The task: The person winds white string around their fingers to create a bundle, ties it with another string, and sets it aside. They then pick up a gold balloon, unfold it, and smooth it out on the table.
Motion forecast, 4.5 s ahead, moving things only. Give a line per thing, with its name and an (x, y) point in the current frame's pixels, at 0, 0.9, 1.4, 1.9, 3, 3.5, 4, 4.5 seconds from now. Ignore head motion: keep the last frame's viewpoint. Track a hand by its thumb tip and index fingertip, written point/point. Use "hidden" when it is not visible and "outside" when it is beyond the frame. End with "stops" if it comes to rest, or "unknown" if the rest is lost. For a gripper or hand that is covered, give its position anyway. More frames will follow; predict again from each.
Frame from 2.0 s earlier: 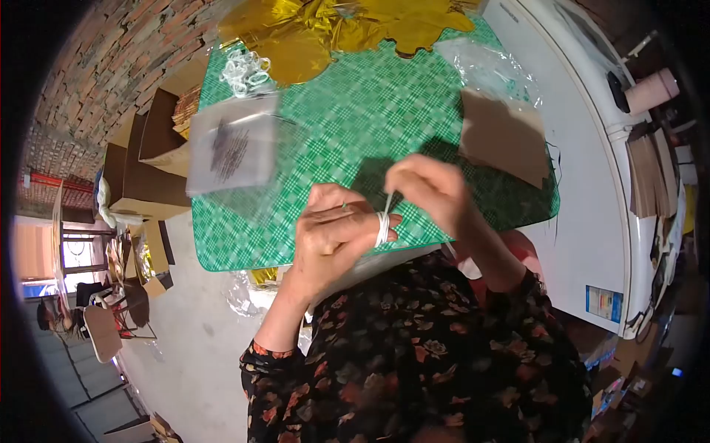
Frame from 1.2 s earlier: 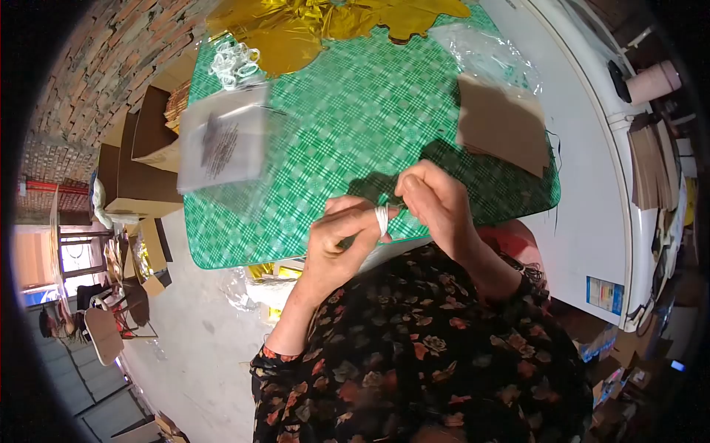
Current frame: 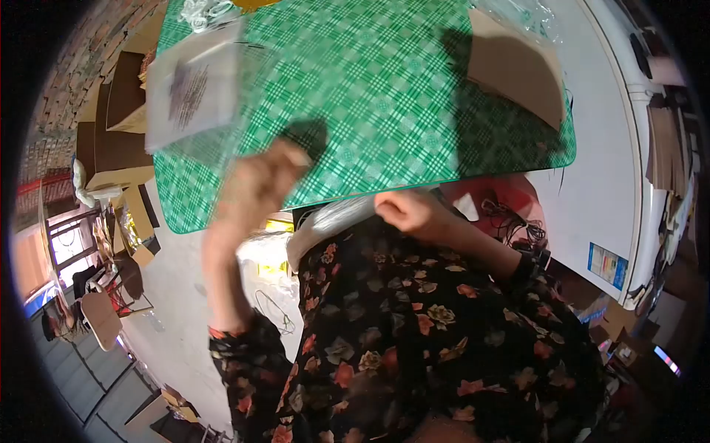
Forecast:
white string: hidden hidden hidden hidden (389, 159) (395, 177) (402, 205) (365, 194)
left hand: (292, 173)/(297, 161) (348, 433)/(381, 416) outside (324, 435)/(367, 411) (378, 172)/(381, 162) (392, 192)/(399, 179) (412, 220)/(415, 208) (389, 200)/(394, 188)
right hand: (383, 210)/(381, 204) (414, 163)/(411, 155) (416, 169)/(411, 164) (429, 187)/(431, 183) (403, 119)/(398, 123) (408, 102)/(396, 107) (427, 97)/(420, 98) (371, 191)/(377, 194)

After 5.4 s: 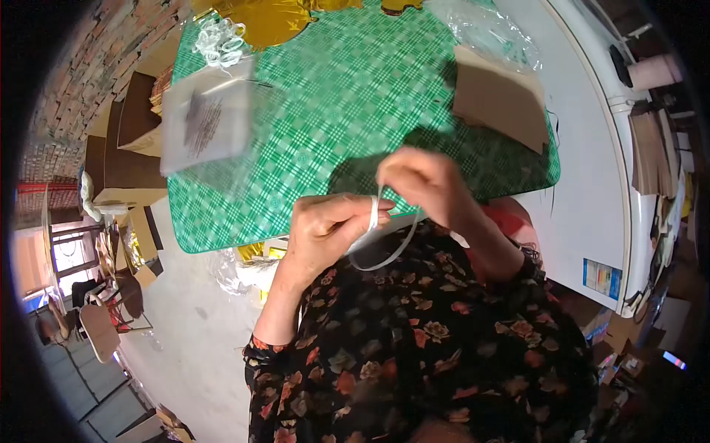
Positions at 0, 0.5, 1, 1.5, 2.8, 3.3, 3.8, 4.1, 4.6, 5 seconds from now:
white string: (375, 214) (362, 197) (377, 202) (365, 192) hidden hidden hidden hidden hidden hidden
white string: hidden hidden hidden hidden hidden hidden hidden hidden (392, 236) (332, 201)
left hand: (378, 214)/(382, 207) (367, 195)/(370, 185) (375, 203)/(384, 188) (350, 188)/(370, 194) (206, 65)/(204, 55) (230, 145)/(232, 129) (273, 229)/(276, 210) (283, 237)/(286, 217) (377, 260)/(383, 250) (290, 153)/(287, 147)
right hand: (389, 187)/(384, 196) (368, 285)/(370, 281) (386, 228)/(390, 229) (383, 204)/(374, 191) (409, 357)/(380, 378) outside (390, 224)/(386, 219) (380, 208)/(378, 206) (412, 210)/(405, 205) (375, 237)/(369, 247)

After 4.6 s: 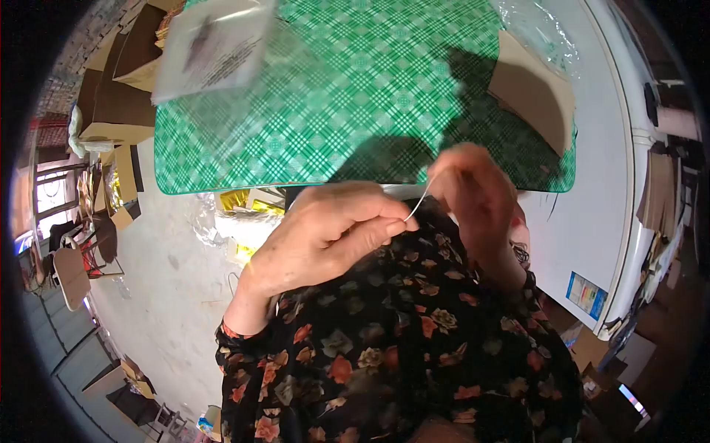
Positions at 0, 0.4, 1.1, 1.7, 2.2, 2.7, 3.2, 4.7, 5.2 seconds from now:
white string: (418, 204) (360, 147) (446, 195) (403, 146) (424, 169) (400, 149) (414, 173) (375, 134) hidden
left hand: (399, 229)/(406, 218) (316, 81)/(314, 73) (444, 219)/(461, 189) (402, 168)/(416, 130) (421, 178)/(437, 149) (400, 161)/(412, 130) (409, 184)/(422, 162) (355, 136)/(359, 130) outside
right hand: (444, 179)/(437, 172) (407, 200)/(393, 212) (401, 151)/(395, 148) (445, 270)/(438, 265) (417, 123)/(419, 125) (382, 258)/(381, 256) (439, 153)/(425, 151) (385, 206)/(384, 214) (412, 158)/(411, 153)

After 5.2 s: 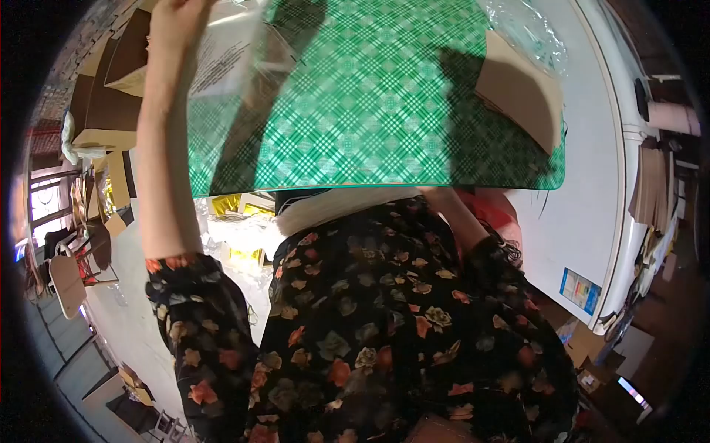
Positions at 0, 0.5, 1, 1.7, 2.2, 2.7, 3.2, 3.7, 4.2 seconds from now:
white string: hidden hidden (440, 201) (380, 160) (391, 165) (424, 218) (392, 184) (398, 187) (373, 170)
left hand: outside (317, 125)/(329, 116) (428, 220)/(434, 216) (405, 156)/(409, 134) (402, 167)/(407, 159) (409, 232)/(417, 225) (404, 195)/(413, 174) (391, 194)/(399, 181) (376, 179)/(384, 164)
right hand: (401, 159)/(399, 154) (410, 202)/(409, 196) (454, 162)/(450, 142) (369, 230)/(367, 231) (436, 257)/(424, 262) (509, 159)/(473, 174) (365, 213)/(363, 209) (434, 198)/(427, 193) (364, 270)/(358, 263)

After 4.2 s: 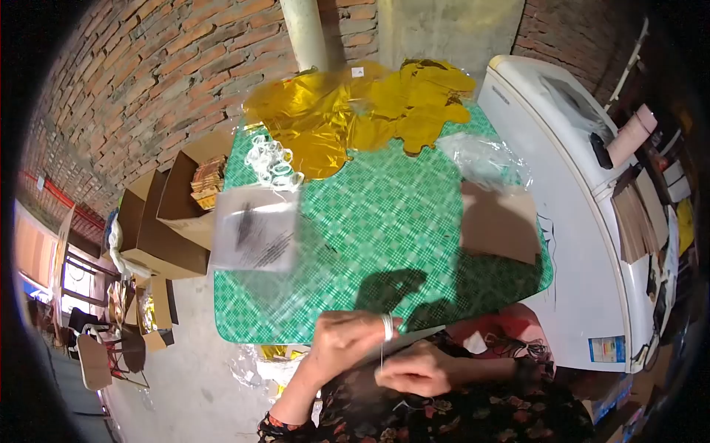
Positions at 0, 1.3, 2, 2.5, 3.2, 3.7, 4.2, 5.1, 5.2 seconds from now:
white string: (387, 329) (399, 324) (378, 314) (382, 309) (381, 310) (371, 288) hidden hidden hidden
left hand: (390, 333)/(393, 324) (392, 327)/(402, 327) (366, 318)/(376, 318) (370, 310)/(378, 312) (378, 316)/(381, 312) (370, 296)/(370, 301) (277, 217)/(280, 212) (332, 364)/(329, 357) (335, 361)/(332, 355)
right hand: (389, 384)/(384, 380) (409, 306)/(411, 310) (383, 326)/(381, 315) (395, 306)/(394, 307) (392, 300)/(389, 302) (397, 301)/(399, 299) (419, 399)/(417, 395) (396, 329)/(393, 325) (389, 322)/(386, 316)

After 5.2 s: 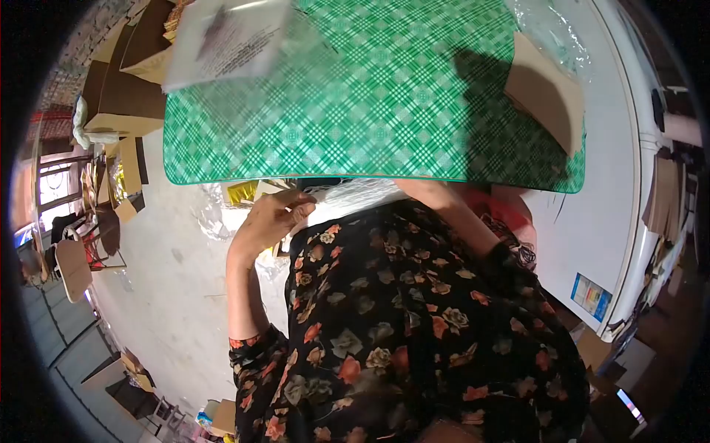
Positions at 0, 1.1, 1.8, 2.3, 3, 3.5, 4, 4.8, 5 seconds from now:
white string: hidden (407, 189) (325, 125) (369, 141) (356, 73) (387, 88) (366, 74) (394, 74) (391, 70)
left hand: (312, 208)/(308, 199) (395, 207)/(410, 188) (359, 156)/(356, 129) (394, 168)/(403, 141) (376, 73)/(390, 46) (384, 103)/(407, 70) (376, 82)/(393, 48) (395, 76)/(418, 65) (386, 80)/(410, 65)
right hand: (388, 165)/(384, 157) (396, 191)/(379, 187) (426, 276)/(423, 284) (369, 97)/(371, 94) (345, 212)/(343, 207) (408, 39)/(397, 39) (359, 153)/(357, 153) (409, 84)/(392, 79) (412, 87)/(399, 75)

